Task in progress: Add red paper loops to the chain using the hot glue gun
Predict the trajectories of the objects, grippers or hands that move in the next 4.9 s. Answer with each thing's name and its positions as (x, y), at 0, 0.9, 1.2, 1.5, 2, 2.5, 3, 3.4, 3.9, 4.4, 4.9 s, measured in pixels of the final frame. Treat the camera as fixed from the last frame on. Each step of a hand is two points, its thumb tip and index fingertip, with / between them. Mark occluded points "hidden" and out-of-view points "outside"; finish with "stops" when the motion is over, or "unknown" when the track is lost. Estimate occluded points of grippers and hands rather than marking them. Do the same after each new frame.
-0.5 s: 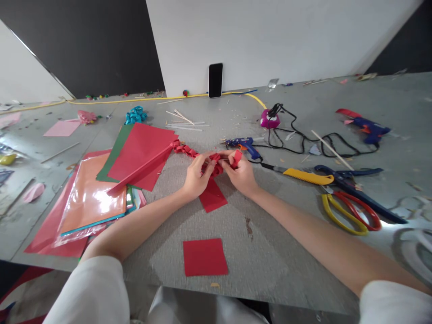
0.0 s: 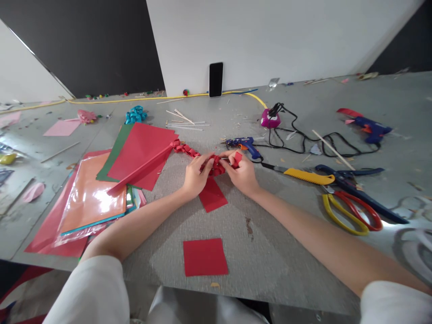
red paper strip: (236, 158) (235, 162) (234, 161) (231, 162) (230, 163) (228, 164) (240, 153) (239, 155) (238, 159) stops
left hand: (213, 160)/(215, 154) (214, 163)/(214, 159) (211, 162)/(211, 154) (209, 161)/(206, 154) (215, 163)/(212, 160) (214, 160)/(206, 152) (213, 160)/(210, 154) (217, 164)/(213, 155) (221, 168)/(216, 162) (222, 172)/(221, 167) (217, 167)/(219, 165)
right hand: (221, 160)/(232, 166) (219, 162)/(232, 169) (217, 165)/(230, 167) (215, 166)/(228, 168) (216, 166)/(226, 169) (217, 168)/(225, 170) (239, 151)/(226, 152) (231, 151)/(224, 150) (234, 153)/(215, 156) (227, 156)/(210, 159) (227, 154)/(209, 160)

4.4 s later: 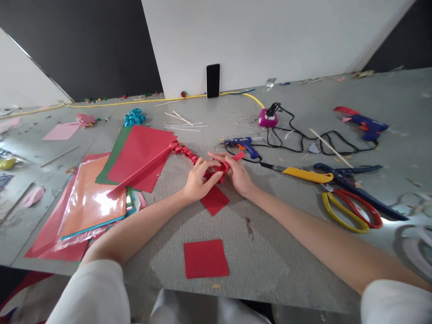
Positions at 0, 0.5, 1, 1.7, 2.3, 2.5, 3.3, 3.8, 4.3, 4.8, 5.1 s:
red paper strip: (234, 158) (234, 158) (227, 156) (224, 157) (222, 157) (221, 159) (213, 161) (211, 161) (215, 159) (211, 157) (211, 156)
left hand: (221, 172)/(220, 167) (216, 167)/(218, 165) (217, 170)/(220, 172) (216, 167)/(218, 168) (214, 164)/(213, 163) (210, 162)/(213, 161) (211, 159)/(209, 157) (209, 162)/(213, 160) (216, 165)/(217, 163) (212, 162)/(212, 163) (212, 161)/(212, 163)
right hand: (225, 156)/(208, 160) (226, 155)/(208, 161) (225, 155)/(213, 165) (224, 155)/(214, 158) (222, 158)/(214, 160) (219, 162)/(214, 162) (217, 166)/(212, 167) (214, 168)/(214, 170) (218, 162)/(219, 170) (238, 145)/(251, 140) (237, 148)/(249, 145)

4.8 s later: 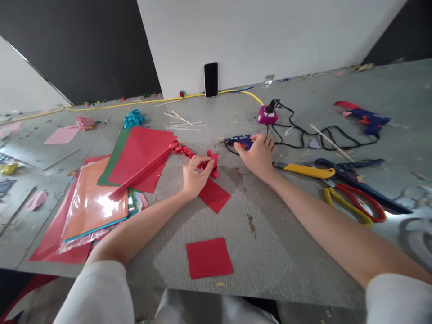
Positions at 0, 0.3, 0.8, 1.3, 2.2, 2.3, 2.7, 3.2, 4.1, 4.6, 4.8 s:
red paper strip: (212, 156) (212, 155) (210, 154) (209, 154) (203, 153) (203, 153) (202, 153) (202, 153) (202, 153) (203, 153) (206, 152)
small blue hot glue gun: (242, 140) (243, 140) (248, 131) (249, 129) (235, 138) (235, 138) (233, 140) (232, 141) (233, 139) (232, 137) (242, 130)
left hand: (213, 161)/(213, 162) (212, 160)/(213, 162) (211, 159)/(211, 160) (210, 158)/(210, 159) (203, 156)/(204, 157) (203, 156)/(204, 157) (204, 156)/(205, 157) (204, 156)/(204, 157) (203, 156)/(204, 156) (203, 156)/(204, 156) (208, 156)/(207, 158)
right hand: (239, 143)/(252, 138) (238, 147)/(250, 143) (243, 140)/(254, 135) (244, 139)/(250, 131) (233, 150)/(238, 140) (233, 151)/(237, 140) (232, 152)/(236, 139) (232, 152)/(236, 139) (233, 150)/(237, 138) (234, 148)/(237, 138) (239, 141)/(244, 141)

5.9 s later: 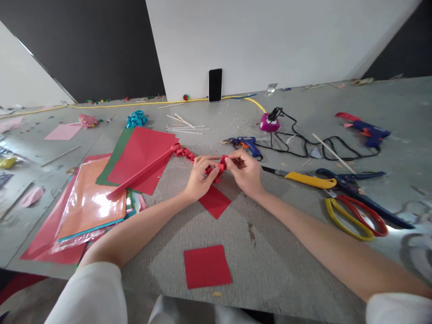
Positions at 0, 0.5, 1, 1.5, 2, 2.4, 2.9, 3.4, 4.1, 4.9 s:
left hand: (219, 167)/(220, 169) (224, 167)/(223, 169) (222, 164)/(221, 166) (219, 162)/(217, 161) (220, 163)/(216, 162) (220, 162)/(215, 160) (218, 161)/(215, 159) (221, 162)/(218, 164) (221, 161)/(218, 169) (221, 163)/(217, 171)
right hand: (226, 158)/(227, 162) (225, 160)/(229, 166) (224, 161)/(228, 167) (227, 160)/(231, 164) (228, 159)/(232, 165) (227, 158)/(229, 158) (226, 158)/(228, 157) (229, 155)/(228, 154) (229, 158)/(227, 156) (227, 166)/(220, 164)

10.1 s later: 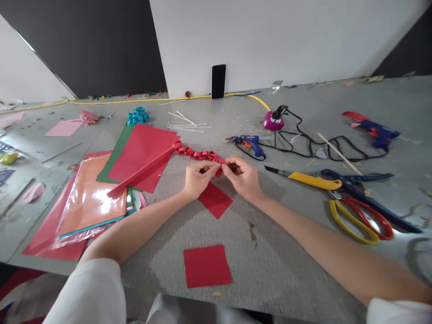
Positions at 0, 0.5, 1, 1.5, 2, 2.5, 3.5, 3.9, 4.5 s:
red paper rectangle: (215, 201) (215, 201) (215, 201) (215, 201) (215, 201) (215, 201) (215, 201) (211, 198) (226, 169)
left hand: (220, 164)/(219, 166) (221, 163)/(218, 167) (221, 164)/(217, 168) (221, 163)/(219, 167) (220, 164)/(218, 167) (220, 163)/(216, 169) (215, 158)/(211, 163) (209, 154)/(206, 159) (209, 153)/(213, 164)
right hand: (222, 165)/(223, 169) (221, 166)/(223, 170) (221, 166)/(223, 170) (222, 165)/(224, 169) (222, 165)/(222, 168) (222, 165)/(223, 169) (221, 160)/(225, 166) (211, 203)/(220, 194) (223, 173)/(231, 171)

